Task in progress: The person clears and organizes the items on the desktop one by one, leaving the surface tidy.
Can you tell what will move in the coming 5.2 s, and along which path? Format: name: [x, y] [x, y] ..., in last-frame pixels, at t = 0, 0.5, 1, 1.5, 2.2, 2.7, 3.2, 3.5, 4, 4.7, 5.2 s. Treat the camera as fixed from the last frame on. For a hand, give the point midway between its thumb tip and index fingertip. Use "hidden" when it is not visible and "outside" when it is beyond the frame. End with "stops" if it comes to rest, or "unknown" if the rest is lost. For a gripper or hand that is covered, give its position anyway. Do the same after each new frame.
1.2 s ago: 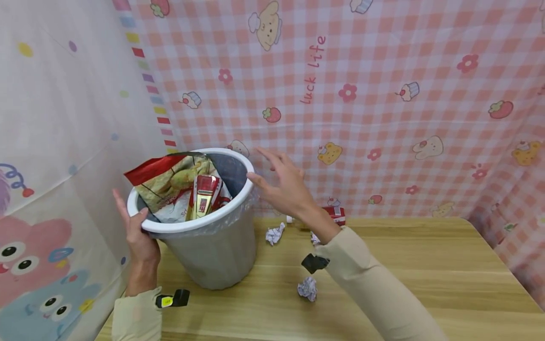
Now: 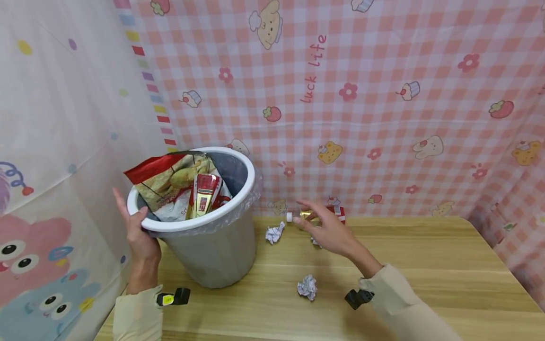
crumpled white paper ball: [307, 287] [307, 287] [307, 287] [307, 287] [308, 285] [306, 283] [307, 279] [307, 272] [306, 252] [298, 215] [286, 191]
right hand: [292, 208] [299, 232] [303, 250] [300, 272] [303, 277] [303, 275] [305, 270] [305, 263] [305, 242] [298, 208] [287, 186]

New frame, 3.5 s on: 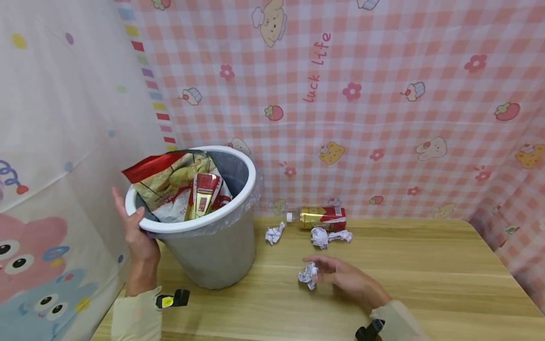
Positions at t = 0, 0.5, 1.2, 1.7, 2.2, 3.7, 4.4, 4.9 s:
crumpled white paper ball: [308, 275] [308, 254] [300, 217] [288, 193] [273, 165] [216, 174] [221, 196] hidden
right hand: [306, 264] [306, 243] [299, 209] [288, 187] [275, 160] [217, 171] [216, 173] [223, 169]

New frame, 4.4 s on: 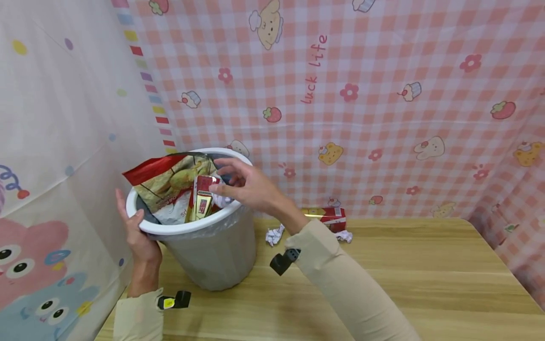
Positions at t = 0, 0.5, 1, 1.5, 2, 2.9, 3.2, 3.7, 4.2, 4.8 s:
right hand: [215, 175] [222, 171] [254, 165] [280, 170] [296, 177] [323, 189] [335, 198] [347, 214] [346, 222] [339, 228]

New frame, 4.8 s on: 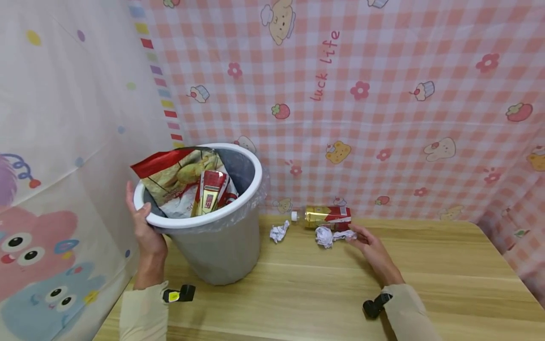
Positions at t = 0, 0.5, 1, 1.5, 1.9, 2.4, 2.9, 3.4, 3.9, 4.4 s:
elongated crumpled white paper: [344, 235] [344, 235] [345, 238] [346, 237] [347, 235] [348, 230] [344, 222] [342, 213] [337, 204] [329, 193]
right hand: [344, 228] [341, 231] [343, 234] [344, 232] [346, 230] [348, 227] [344, 217] [342, 209] [336, 200] [329, 190]

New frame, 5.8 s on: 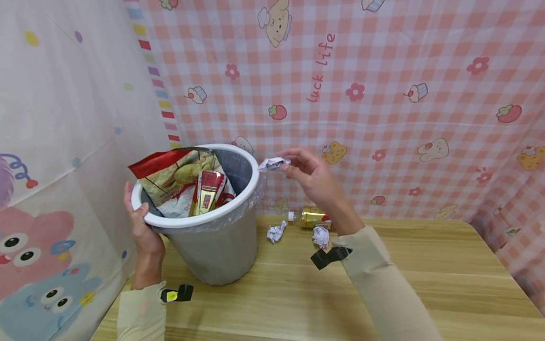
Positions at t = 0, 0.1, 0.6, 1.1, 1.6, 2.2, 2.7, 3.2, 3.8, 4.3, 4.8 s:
elongated crumpled white paper: [274, 163] [269, 164] [250, 167] [231, 169] [228, 183] [229, 195] stops
right hand: [278, 163] [274, 163] [256, 164] [238, 167] [234, 166] [242, 167] [261, 169] [278, 180] [302, 197] [313, 210] [320, 219]

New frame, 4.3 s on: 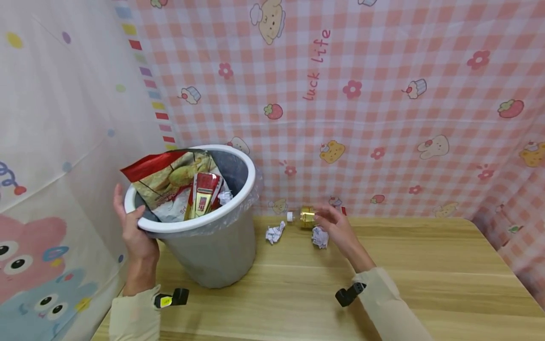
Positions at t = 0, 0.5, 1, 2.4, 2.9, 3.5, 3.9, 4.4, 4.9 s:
crumpled white paper ball: [320, 238] [320, 238] [319, 238] [318, 237] [319, 237] [320, 235] [320, 235] [317, 232] [314, 224]
right hand: [311, 211] [319, 219] [317, 226] [310, 232] [310, 232] [314, 228] [313, 226] [313, 221] [311, 214]

